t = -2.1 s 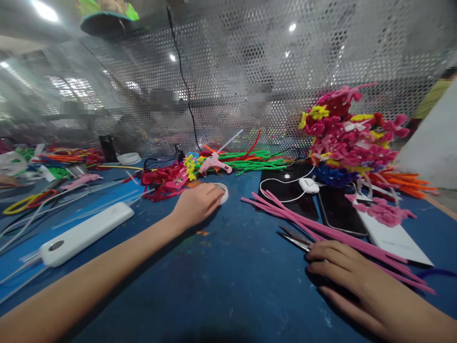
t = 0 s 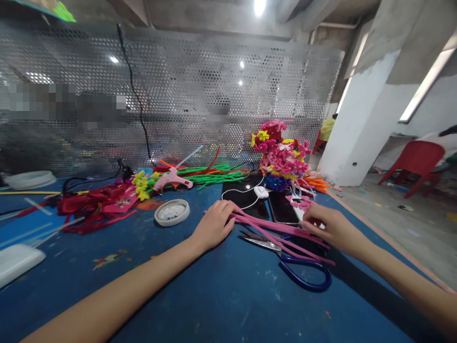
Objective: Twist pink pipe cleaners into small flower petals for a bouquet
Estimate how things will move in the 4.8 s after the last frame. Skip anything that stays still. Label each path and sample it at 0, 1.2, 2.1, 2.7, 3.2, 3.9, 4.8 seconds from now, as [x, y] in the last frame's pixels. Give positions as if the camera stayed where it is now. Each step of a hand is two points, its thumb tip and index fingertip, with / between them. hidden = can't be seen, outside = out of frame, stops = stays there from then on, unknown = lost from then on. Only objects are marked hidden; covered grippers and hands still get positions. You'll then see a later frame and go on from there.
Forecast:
pink pipe cleaner: hidden [256, 237] [282, 270] [364, 273] [322, 316] [337, 325] [332, 301]
bunch of pink pipe cleaners: [270, 230] [252, 253] stops
left hand: [234, 218]/[240, 215] [254, 250]/[254, 240] [241, 231]/[240, 253] [260, 262]/[259, 270] [256, 254]/[256, 264] [265, 271]/[265, 278] [254, 253]/[250, 261]
right hand: [302, 223]/[305, 227] [256, 249]/[257, 243] unknown

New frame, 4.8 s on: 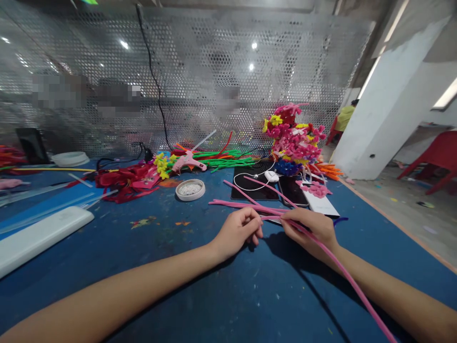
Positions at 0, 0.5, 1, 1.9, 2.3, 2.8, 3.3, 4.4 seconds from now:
pink pipe cleaner: [332, 257] [329, 257] [342, 266] [345, 264] [340, 259] [277, 222] [278, 226] [271, 225]
left hand: [264, 220]/[260, 227] [267, 228]/[280, 222] [275, 239]/[275, 239] [273, 235]/[268, 238] [261, 213]/[258, 221] [261, 214]/[259, 221] [271, 225]/[272, 223] [268, 230]/[267, 232]
right hand: [285, 220]/[278, 221] [284, 224]/[276, 225] [275, 236]/[276, 240] [271, 237]/[275, 243] [262, 245]/[270, 265] [277, 222]/[276, 223] [276, 227]/[272, 233] [281, 234]/[270, 229]

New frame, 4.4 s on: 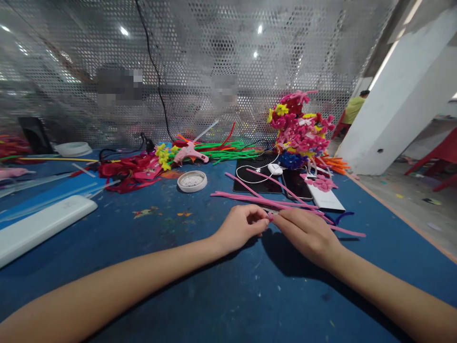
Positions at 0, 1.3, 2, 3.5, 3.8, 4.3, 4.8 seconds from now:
pink pipe cleaner: [273, 217] [275, 225] [288, 266] [270, 273] [262, 273] [223, 268] [223, 269]
left hand: [270, 222]/[269, 225] [269, 221]/[270, 227] [272, 214]/[266, 210] [275, 236]/[261, 220] [273, 232]/[256, 216] [269, 220]/[249, 208] [266, 216]/[246, 207]
right hand: [283, 226]/[272, 222] [278, 225]/[274, 229] [269, 224]/[272, 232] [268, 226]/[273, 235] [269, 225]/[272, 235] [271, 219]/[278, 221] [272, 219]/[270, 218]

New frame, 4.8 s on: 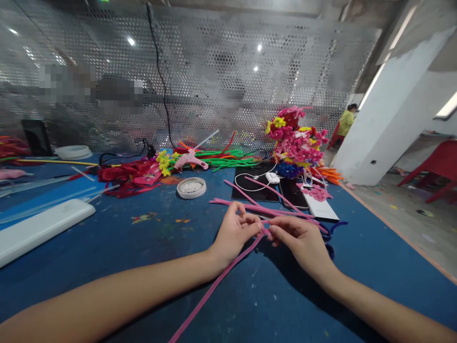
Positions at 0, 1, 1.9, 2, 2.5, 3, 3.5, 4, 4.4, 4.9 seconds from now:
pink pipe cleaner: [221, 276] [223, 279] [251, 284] [258, 274] [262, 242] [264, 234] [266, 234] [267, 237] [272, 254] [269, 255]
left hand: [264, 224]/[245, 215] [271, 229]/[250, 219] [257, 214]/[241, 210] [254, 211]/[239, 208] [265, 226]/[250, 215] [258, 217]/[249, 213] [258, 217]/[249, 214] [258, 220]/[245, 219] [261, 233]/[256, 233] [273, 237]/[265, 216]
right hand: [269, 227]/[268, 226] [271, 226]/[280, 219] [255, 278]/[245, 278] [258, 282]/[251, 281] [261, 256]/[263, 278] [273, 247]/[283, 272] [273, 245]/[285, 272] [271, 243]/[283, 269] [271, 237]/[283, 261] [271, 231]/[267, 230]

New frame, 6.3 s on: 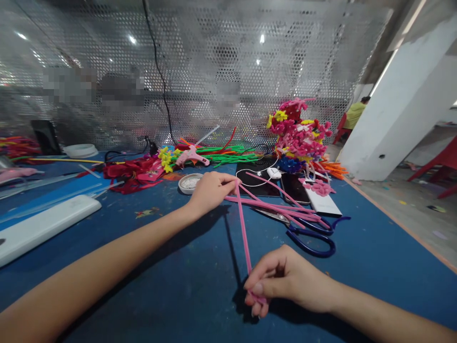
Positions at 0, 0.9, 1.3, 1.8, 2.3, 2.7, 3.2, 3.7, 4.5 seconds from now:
pink pipe cleaner: [244, 238] [265, 223] [270, 229] [233, 205] [234, 192] [252, 178] [322, 255] [243, 270] [239, 271]
left hand: [238, 182]/[238, 192] [263, 221]/[269, 214] [275, 235]/[271, 228] [270, 236]/[275, 241] [268, 231]/[276, 237] [261, 232]/[271, 237] [272, 232]/[272, 227] [267, 231]/[270, 230] [265, 233]/[267, 237]
right hand: [253, 293]/[247, 293] [273, 232]/[275, 231] [281, 228]/[277, 227] [282, 247]/[280, 232] [275, 229]/[270, 235] [272, 230]/[270, 227] [267, 232]/[271, 231] [267, 235]/[271, 236] [265, 239]/[268, 237]

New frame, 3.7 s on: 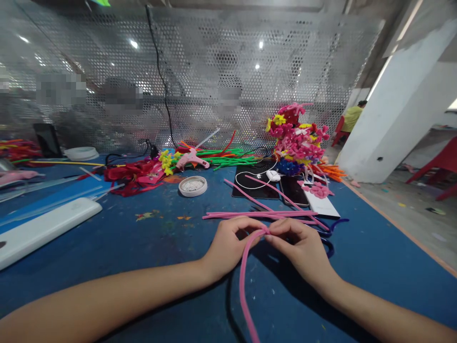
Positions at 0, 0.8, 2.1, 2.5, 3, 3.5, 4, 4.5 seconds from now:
pink pipe cleaner: [243, 272] [240, 272] [291, 292] [292, 292] [300, 291] [307, 314] [302, 305] [272, 232]
left hand: [267, 233]/[270, 232] [265, 235]/[267, 239] [267, 230]/[270, 235] [272, 231]/[272, 238] [268, 239]/[273, 232] [255, 271]/[265, 267] [266, 249]/[260, 260] [267, 240]/[271, 236]
right hand: [266, 237]/[271, 238] [265, 241]/[267, 239] [269, 234]/[270, 252] [270, 237]/[261, 238] [278, 241]/[279, 243] [271, 281]/[273, 283] [276, 256]/[279, 271] [277, 237]/[286, 247]

